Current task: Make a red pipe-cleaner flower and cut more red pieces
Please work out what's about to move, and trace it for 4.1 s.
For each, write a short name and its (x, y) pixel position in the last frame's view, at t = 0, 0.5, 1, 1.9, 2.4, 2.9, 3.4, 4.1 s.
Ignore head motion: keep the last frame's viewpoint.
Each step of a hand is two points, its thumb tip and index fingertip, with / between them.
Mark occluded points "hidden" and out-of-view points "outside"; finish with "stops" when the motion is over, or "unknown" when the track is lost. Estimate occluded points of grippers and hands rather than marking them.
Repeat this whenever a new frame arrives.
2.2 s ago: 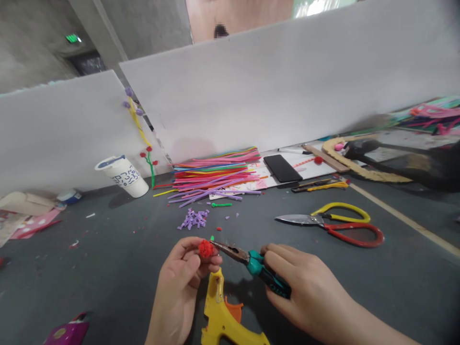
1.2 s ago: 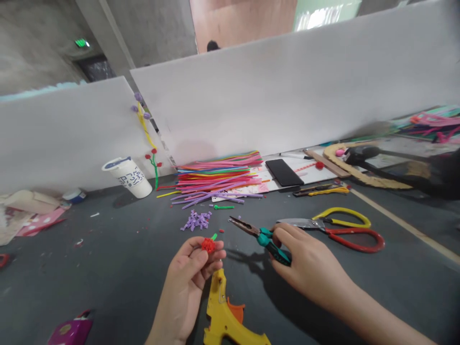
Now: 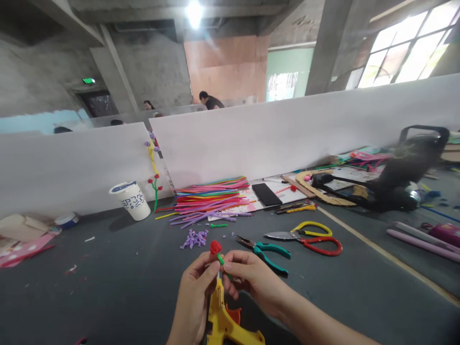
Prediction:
red pipe-cleaner flower with green stem: (217, 251) (209, 249) (200, 247) (220, 252) (218, 259) (212, 256) (215, 257) (216, 219)
left hand: (222, 262)/(224, 260) (213, 255)/(212, 257) (202, 254)/(204, 257) (224, 263)/(221, 264) (224, 263)/(219, 267) (217, 260)/(215, 269) (221, 262)/(219, 268) (201, 250)/(203, 251)
right hand: (223, 264)/(226, 272) (233, 263)/(235, 272) (235, 264)/(236, 275) (226, 273)/(225, 277) (220, 272)/(232, 287) (222, 274)/(229, 285) (228, 277)/(230, 283) (221, 221)/(220, 215)

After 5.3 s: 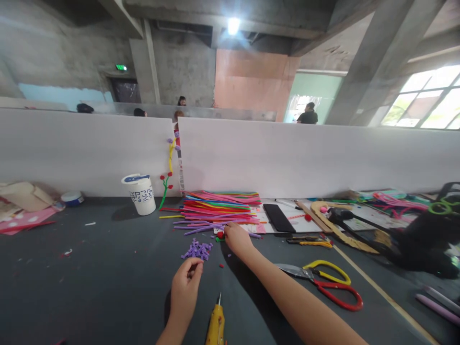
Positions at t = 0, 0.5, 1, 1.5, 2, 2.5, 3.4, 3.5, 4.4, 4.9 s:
red pipe-cleaner flower with green stem: (221, 235) (207, 231) (174, 246) stops
bunch of red pipe cleaners: hidden hidden hidden hidden hidden hidden (186, 241) (193, 255) (198, 268) (195, 268)
left hand: (203, 265)/(205, 267) (210, 270)/(214, 272) (209, 273)/(215, 277) (200, 267)/(204, 264) (200, 265)/(207, 262) (203, 271)/(212, 271) (197, 260)/(203, 255) (194, 259)/(202, 254) (186, 253)/(198, 256) (189, 254)/(199, 252)
right hand: (219, 234)/(220, 227) (206, 233)/(207, 231) (175, 240)/(175, 234) (227, 235)/(227, 229) (218, 221)/(218, 214) (211, 211)/(211, 206) (204, 241)/(203, 246) (202, 252)/(202, 258) unknown

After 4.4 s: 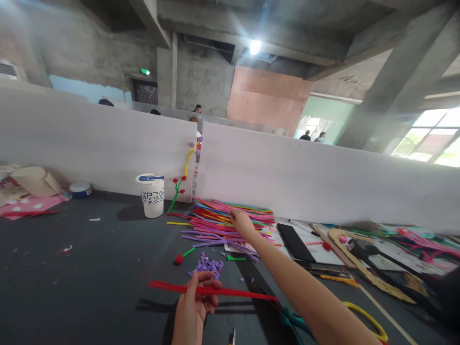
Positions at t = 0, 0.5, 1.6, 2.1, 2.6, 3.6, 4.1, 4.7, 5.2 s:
bunch of red pipe cleaners: (212, 291) (209, 292) (205, 289) (176, 300) (186, 270) (191, 331) (202, 319) (196, 323) (197, 318)
left hand: (199, 270)/(211, 276) (204, 274)/(213, 271) (207, 274)/(215, 273) (193, 278)/(198, 262) (184, 292)/(190, 292) (206, 325)/(208, 325) (216, 311)/(219, 318) (225, 313)/(217, 315) (219, 304)/(220, 308)

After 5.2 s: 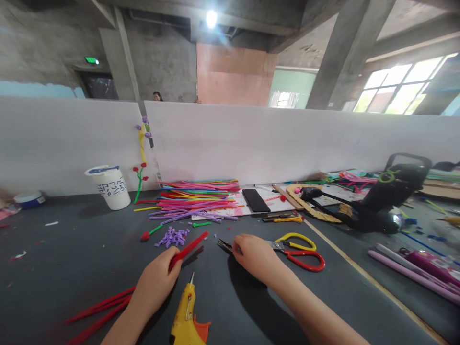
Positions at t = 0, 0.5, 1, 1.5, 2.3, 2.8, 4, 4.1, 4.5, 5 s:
scissors with red and yellow handles: (289, 249) (289, 249) (289, 249) (289, 249) (289, 249) (289, 249) (289, 249) (285, 247) (280, 255) (242, 245)
bunch of red pipe cleaners: (157, 273) (145, 269) (135, 266) (136, 272) (99, 315) (172, 307) (192, 286) (188, 291) (210, 292) (210, 292)
left hand: (178, 259)/(180, 262) (171, 252)/(172, 254) (167, 250)/(169, 252) (169, 249)/(171, 247) (178, 251)/(183, 250) (185, 279)/(192, 282) (196, 279)/(196, 289) (195, 279)/(196, 283) (189, 272)/(186, 287) (208, 242)/(209, 250)
right hand: (237, 251)/(235, 251) (200, 241)/(200, 234) (185, 228)/(186, 222) (188, 236)/(189, 236) unknown

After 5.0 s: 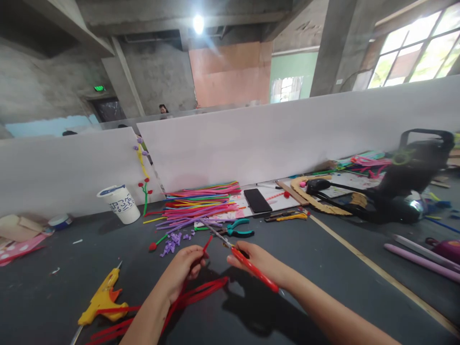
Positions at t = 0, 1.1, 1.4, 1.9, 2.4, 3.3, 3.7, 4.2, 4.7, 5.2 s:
scissors with red and yellow handles: (236, 251) (244, 255) (236, 233) (233, 243) (234, 241) (234, 256) (237, 286) stops
pair of red pipe cleaners: (188, 273) (195, 274) (197, 270) (203, 278) (213, 260) (189, 253) (197, 253) (202, 255) stops
left hand: (203, 250)/(207, 258) (211, 255)/(209, 266) (218, 244)/(221, 255) (220, 257)/(219, 273) (221, 259)/(225, 277) (197, 242)/(200, 251) (201, 247)/(204, 258) (204, 251)/(206, 267) stops
right hand: (228, 259)/(242, 263) (238, 263)/(245, 261) (223, 241)/(228, 238) (216, 247)/(227, 242) (215, 247)/(225, 242) (219, 262)/(231, 261) (218, 289)/(235, 292) (222, 290)/(239, 292) (221, 285)/(239, 291) (218, 282)/(238, 291)

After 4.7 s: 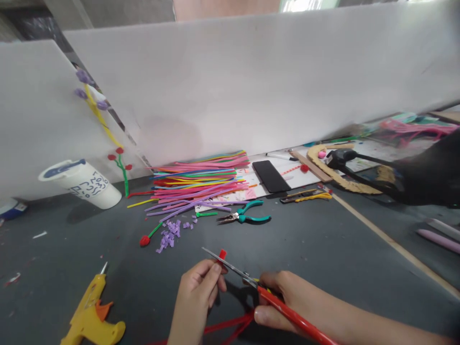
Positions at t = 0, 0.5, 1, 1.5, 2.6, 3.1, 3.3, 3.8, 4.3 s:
scissors with red and yellow handles: (260, 288) (256, 287) (252, 283) (249, 248) (189, 243) (208, 234) (195, 244) (212, 265) (216, 270)
pair of red pipe cleaners: (218, 263) (217, 261) (216, 271) (228, 274) hidden hidden hidden outside hidden
small red pipe-cleaner piece: hidden hidden hidden (121, 219) (121, 219) (136, 205) (144, 197) (253, 244) (244, 244)
left hand: (221, 261)/(226, 276) (219, 261)/(223, 276) (221, 260)/(224, 273) (233, 268)/(236, 282) (194, 246)/(199, 254) (195, 245)/(204, 252) (195, 244)/(201, 251) (216, 270)/(217, 284) (217, 279)/(219, 295)
right hand: (251, 317)/(271, 312) (247, 312)/(268, 310) (244, 297)/(263, 308) (250, 276)/(249, 265) (148, 217)/(152, 217) (92, 233)/(93, 224) (138, 203)/(138, 203) (261, 246)/(258, 253) (246, 252)/(244, 247)

